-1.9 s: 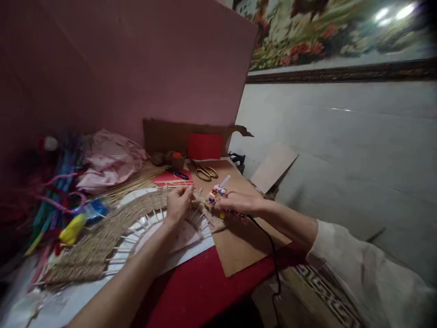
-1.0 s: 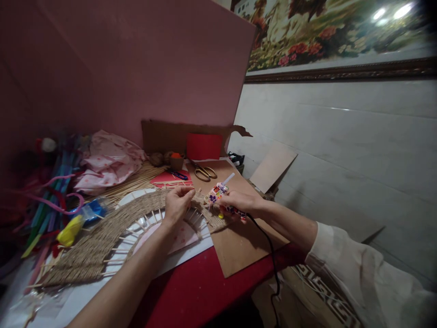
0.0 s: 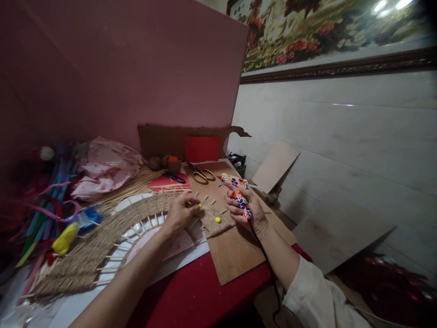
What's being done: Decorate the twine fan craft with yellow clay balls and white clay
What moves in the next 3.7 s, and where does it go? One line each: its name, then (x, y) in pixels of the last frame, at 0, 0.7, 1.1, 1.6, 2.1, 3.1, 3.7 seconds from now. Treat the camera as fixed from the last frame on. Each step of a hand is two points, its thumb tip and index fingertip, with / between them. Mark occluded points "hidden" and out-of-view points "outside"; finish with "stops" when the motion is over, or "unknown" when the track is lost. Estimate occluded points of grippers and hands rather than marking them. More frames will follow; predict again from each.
left hand: (201, 206)/(200, 204) (201, 208)/(202, 209) (191, 203)/(202, 199) (199, 212)/(201, 213) (194, 210)/(200, 210) (195, 210)/(200, 210) (192, 210)/(200, 205)
right hand: (238, 188)/(232, 194) (234, 191)/(228, 196) (235, 190)/(228, 195) (235, 191)/(229, 195) (235, 192)/(228, 195) (234, 192)/(227, 195) (231, 195)/(224, 200)

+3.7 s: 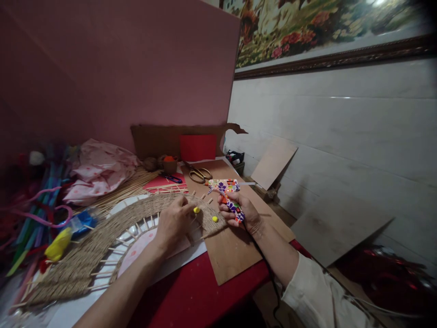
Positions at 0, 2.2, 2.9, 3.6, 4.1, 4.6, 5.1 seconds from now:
floral-patterned hot glue gun: (227, 191) (199, 193) stops
left hand: (188, 210)/(196, 205) (173, 195)/(169, 189) stops
right hand: (227, 194)/(220, 199) (198, 197)/(206, 202) stops

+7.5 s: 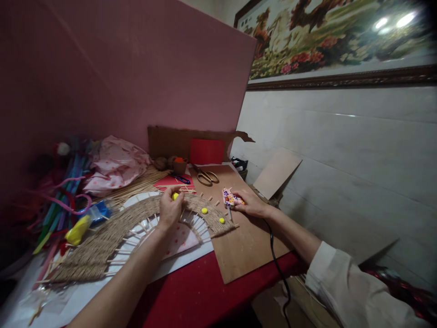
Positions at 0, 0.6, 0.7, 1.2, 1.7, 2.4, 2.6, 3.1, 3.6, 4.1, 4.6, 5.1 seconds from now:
piece of yellow clay: (175, 196) (188, 193) (191, 194) (193, 197) (192, 197) (195, 198) (192, 202) (192, 202) (187, 200) (184, 203) (187, 209) (185, 212)
left hand: (186, 191)/(181, 188) (189, 188)/(192, 185) (193, 192)/(193, 185) (197, 196)/(194, 192) (198, 199)/(193, 196) (195, 195)/(195, 195) (198, 198)/(195, 197) (198, 200)/(194, 197) (196, 195)/(194, 198) (199, 197)/(196, 201) (197, 191)/(197, 203) (199, 194)/(197, 199)
right hand: (233, 206)/(231, 195) (206, 195)/(202, 195) (199, 195)/(196, 192) (198, 200)/(193, 197) (197, 203)/(196, 203) (197, 199)/(197, 195) (198, 201)/(196, 200) (198, 205)/(195, 205) (205, 190)/(203, 189) (202, 195)/(196, 194) (200, 200)/(193, 198) (207, 193)/(202, 190)

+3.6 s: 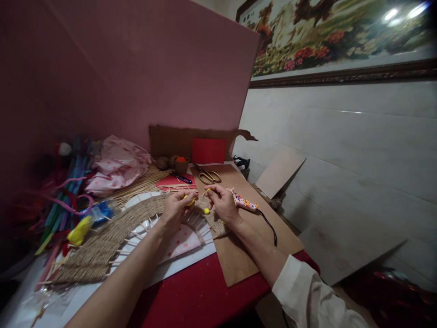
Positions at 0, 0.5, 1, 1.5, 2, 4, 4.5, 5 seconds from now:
piece of yellow clay: (189, 200) (186, 203) (189, 209) stops
small yellow clay ball: (208, 191) hidden hidden hidden hidden hidden hidden (196, 197)
right hand: (208, 189)/(206, 189) (204, 195)/(198, 194) (202, 200)/(195, 198) (209, 193)/(204, 190) (211, 192)/(206, 189) unknown

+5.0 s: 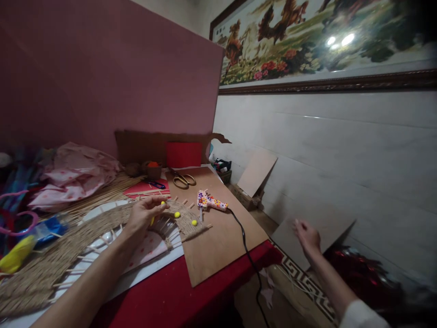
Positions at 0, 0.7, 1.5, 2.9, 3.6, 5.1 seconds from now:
left hand: (170, 205)/(167, 201) (170, 201)/(168, 206) (173, 204)/(171, 203) (162, 201)/(160, 202) (163, 201)/(164, 210) (158, 197)/(163, 204)

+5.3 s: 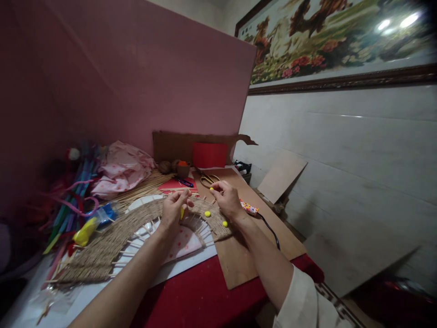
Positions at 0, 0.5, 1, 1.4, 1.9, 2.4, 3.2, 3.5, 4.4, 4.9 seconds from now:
small yellow clay ball: (212, 190) (206, 199) (205, 203) (205, 203) (204, 203) (204, 203) (204, 204) (203, 203) (204, 203) hidden
right hand: (211, 190)/(209, 190) (209, 197)/(206, 197) (207, 199)/(205, 201) (207, 201)/(204, 203) (210, 201)/(204, 203) (209, 203)/(203, 204) (207, 204)/(203, 207) (210, 200)/(203, 199) (203, 202)/(202, 201) (201, 200)/(202, 200)

